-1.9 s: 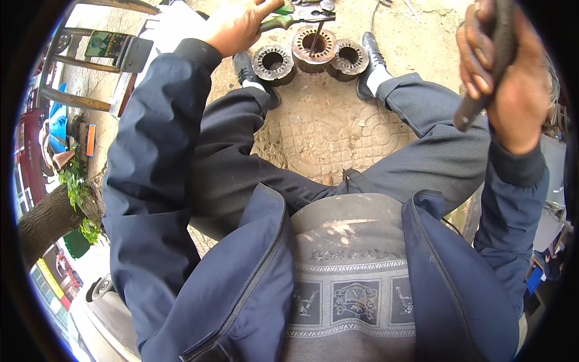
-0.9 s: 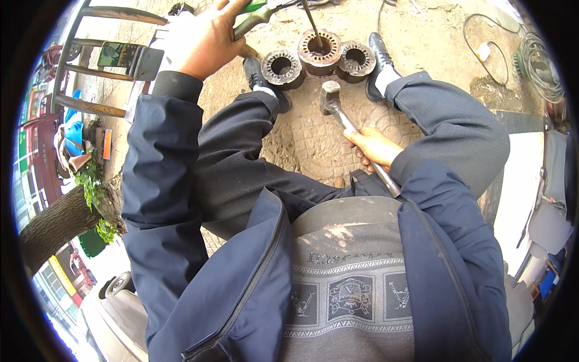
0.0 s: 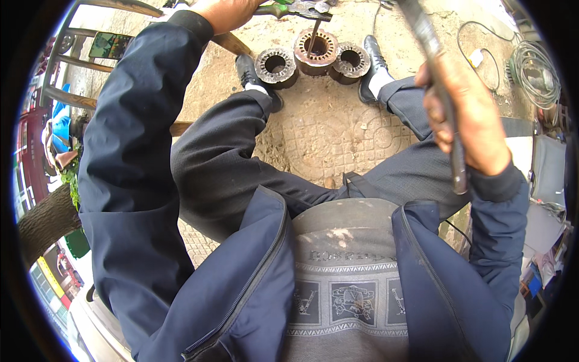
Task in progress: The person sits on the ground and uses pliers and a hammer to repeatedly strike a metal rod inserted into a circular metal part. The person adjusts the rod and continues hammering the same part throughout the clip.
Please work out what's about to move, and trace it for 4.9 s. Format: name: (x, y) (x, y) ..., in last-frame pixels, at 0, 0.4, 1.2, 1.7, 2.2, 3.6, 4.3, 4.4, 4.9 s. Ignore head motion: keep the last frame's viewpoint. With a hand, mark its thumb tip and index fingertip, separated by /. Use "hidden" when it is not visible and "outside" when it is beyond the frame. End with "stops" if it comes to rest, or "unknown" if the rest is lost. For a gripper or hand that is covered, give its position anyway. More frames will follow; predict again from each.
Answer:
green-handled pliers: (288, 9) (281, 20) (267, 30) (265, 35) (280, 23) (267, 14) (274, 5) (275, 8) outside
metal hammer: (434, 63) (382, 54) (348, 136) (357, 128) (449, 37) (351, 133) (372, 33) (378, 46) (340, 141)
thin metal rod: (314, 34) (309, 39) (301, 24) (299, 30) (305, 31) (298, 25) (302, 29) (302, 30) outside
left hand: (255, 49)/outside (249, 49)/(267, 8) (249, 53)/(250, 22) (242, 57)/(247, 27) (253, 44)/(258, 19) (241, 36)/(251, 7) (252, 49)/outside (254, 35)/outside (245, 15)/outside
right hand: (450, 66)/(429, 93) (381, 54)/(394, 83) (339, 140)/(346, 153) (348, 128)/(354, 140) outside/(433, 22) (342, 140)/(351, 148) (361, 33)/(378, 55) (370, 46)/(380, 70) (332, 147)/(346, 158)

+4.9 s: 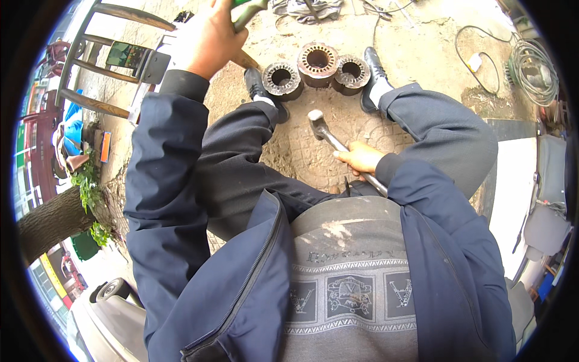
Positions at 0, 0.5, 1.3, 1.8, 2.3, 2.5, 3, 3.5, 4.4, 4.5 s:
green-handled pliers: (253, 5) (270, 25) (272, 20) (283, 28) (279, 30) (283, 28) (287, 46) (264, 4) (287, 26) (285, 26)
metal hammer: (342, 148) (351, 135) (420, 17) (363, 132) (362, 38) (360, 53) (331, 130) (358, 103) (389, 49) (410, 26)
thin metal rod: (312, 11) (300, 35) (301, 38) (305, 41) (303, 42) (304, 42) (303, 41) (309, 9) (306, 37) (304, 38)
left hand: (251, 32)/(235, 1) (244, 44)/(247, 21) (254, 59)/(251, 12) (254, 44)/(264, 22) (256, 45)/(260, 22) (258, 46)/(263, 22) (273, 76)/(257, 55) (240, 31)/outside (259, 45)/(260, 20) (253, 45)/(258, 21)
right hand: (335, 154)/(349, 165) (340, 137)/(349, 151) outside (359, 133)/(369, 150) (358, 32)/(373, 52) (353, 53)/(366, 78) (322, 132)/(334, 144) (348, 109)/(355, 123) (390, 43)/(382, 66) (411, 4)/(392, 27)

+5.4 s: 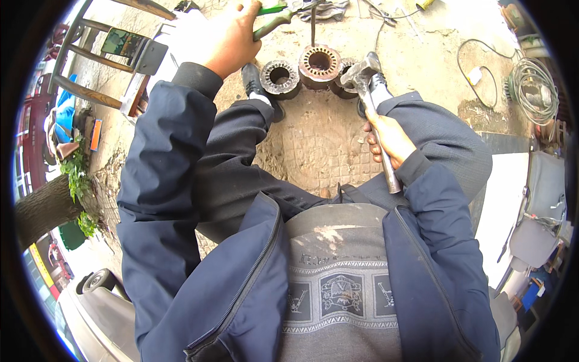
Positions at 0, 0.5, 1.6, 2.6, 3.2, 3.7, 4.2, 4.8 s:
green-handled pliers: (286, 12) (286, 19) (283, 25) (282, 11) (284, 12) (287, 21) outside (273, 5)
metal hammer: (372, 114) (382, 102) (345, 134) (342, 88) (375, 59) (374, 52) (349, 100) (361, 93)
thin metal rod: (313, 25) (311, 33) (309, 38) (310, 26) (310, 30) (309, 35) (317, 18) (311, 23)
left hand: (249, 34)/(253, 7) (261, 41)/(267, 10) (255, 41)/(260, 17) (257, 30)/(259, 3) (270, 57)/(266, 2) (258, 41)/(264, 12) (250, 10)/outside (241, 21)/outside
right hand: (368, 110)/(369, 130) (378, 96)/(376, 117) (338, 134)/(348, 149) (333, 91)/(340, 105) (371, 62)/(371, 81) (373, 54)/(382, 75) (345, 103)/(351, 122) (356, 86)/(354, 104)

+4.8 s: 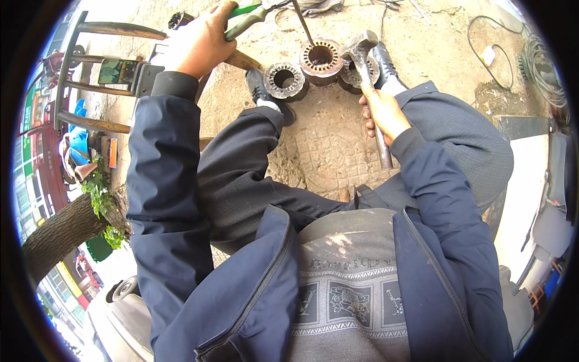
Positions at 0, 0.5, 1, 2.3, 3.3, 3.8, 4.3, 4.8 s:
green-handled pliers: (259, 10) (281, 8) (284, 18) (285, 25) (282, 22) (292, 24) (270, 12) (270, 11)
metal hammer: (369, 91) (390, 61) (374, 24) (352, 132) (352, 132) (352, 132) (354, 136) (350, 134)
thin metal rod: (303, 23) (310, 26) (308, 30) (303, 34) (297, 37) (309, 33) (323, 17) (313, 22)
left hand: (228, 33)/(236, 3) (265, 65)/(270, 7) (247, 33)/(259, 6) (262, 42)/(252, 20) (255, 39)/(262, 19) (258, 47)/(271, 28) (272, 31)/(251, 2) (263, 29)/(241, 14)
right hand: (363, 84)/(363, 103) (382, 54)/(382, 78) (360, 23)/(381, 42) (341, 88)/(347, 66) (310, 75)/(328, 43) (343, 92)/(354, 80) (367, 139)/(366, 131) (360, 139)/(359, 132)

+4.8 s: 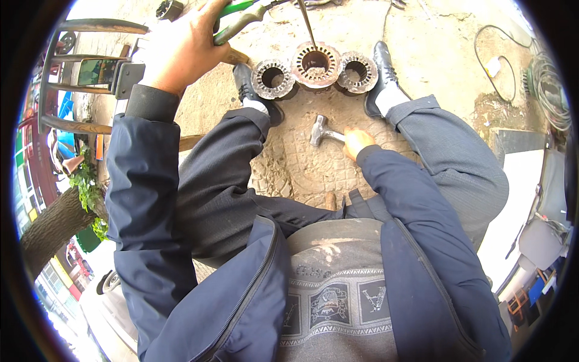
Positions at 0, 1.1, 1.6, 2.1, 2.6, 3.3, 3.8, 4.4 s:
green-handled pliers: (257, 8) (282, 13) (227, 7) (271, 3) (284, 5) (288, 15) (259, 3) (273, 4)
metal hammer: (340, 137) (375, 75) (365, 142) (379, 131) (426, 99) (384, 119) (358, 134) (376, 129)
thin metal rod: (308, 24) hidden (323, 9) (312, 24) (316, 25) (315, 35) (328, 20) (319, 26)
left hand: (248, 30)/(223, 12) (245, 39)/(259, 6) (228, 26)/outside (252, 63)/(241, 3) (242, 69)/(272, 16) (246, 42)/(253, 10) (239, 35)/outside (249, 50)/outside
right hand: (350, 142)/(349, 135) (365, 78)/(386, 73) (361, 142)/(366, 155) (370, 127)/(370, 142) (422, 80)/(414, 100) (376, 110)/(381, 128) (349, 136)/(361, 146) (365, 126)/(371, 140)

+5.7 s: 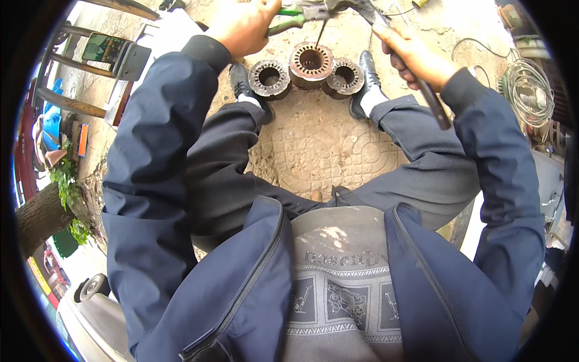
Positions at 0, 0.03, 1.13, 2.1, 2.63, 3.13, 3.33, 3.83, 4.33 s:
green-handled pliers: (300, 15) (300, 18) outside (296, 6) (306, 28) outside (292, 1) (301, 12) (303, 13)
metal hammer: (391, 38) (393, 39) (358, 139) (406, 92) (385, 77) (343, 140) (347, 138) (355, 132) (475, 43)
thin metal rod: (320, 34) (320, 33) (327, 19) (326, 28) (324, 40) (350, 14) (335, 24) (332, 31) (329, 32)
left hand: (259, 31)/(270, 6) (257, 32)/(272, 7) (264, 33)/outside (248, 59)/(286, 10) (268, 38)/(283, 15) (266, 15)/outside (268, 41)/(258, 0) (270, 40)/(277, 4) (273, 27)/(300, 8)
right hand: (401, 25)/(405, 46) (386, 36)/(392, 57) (350, 137)/(353, 148) (404, 90)/(397, 103) (379, 75)/(387, 91) (340, 142)/(349, 155) (342, 138)/(350, 153) (348, 129)/(350, 143) (485, 6)/(450, 5)

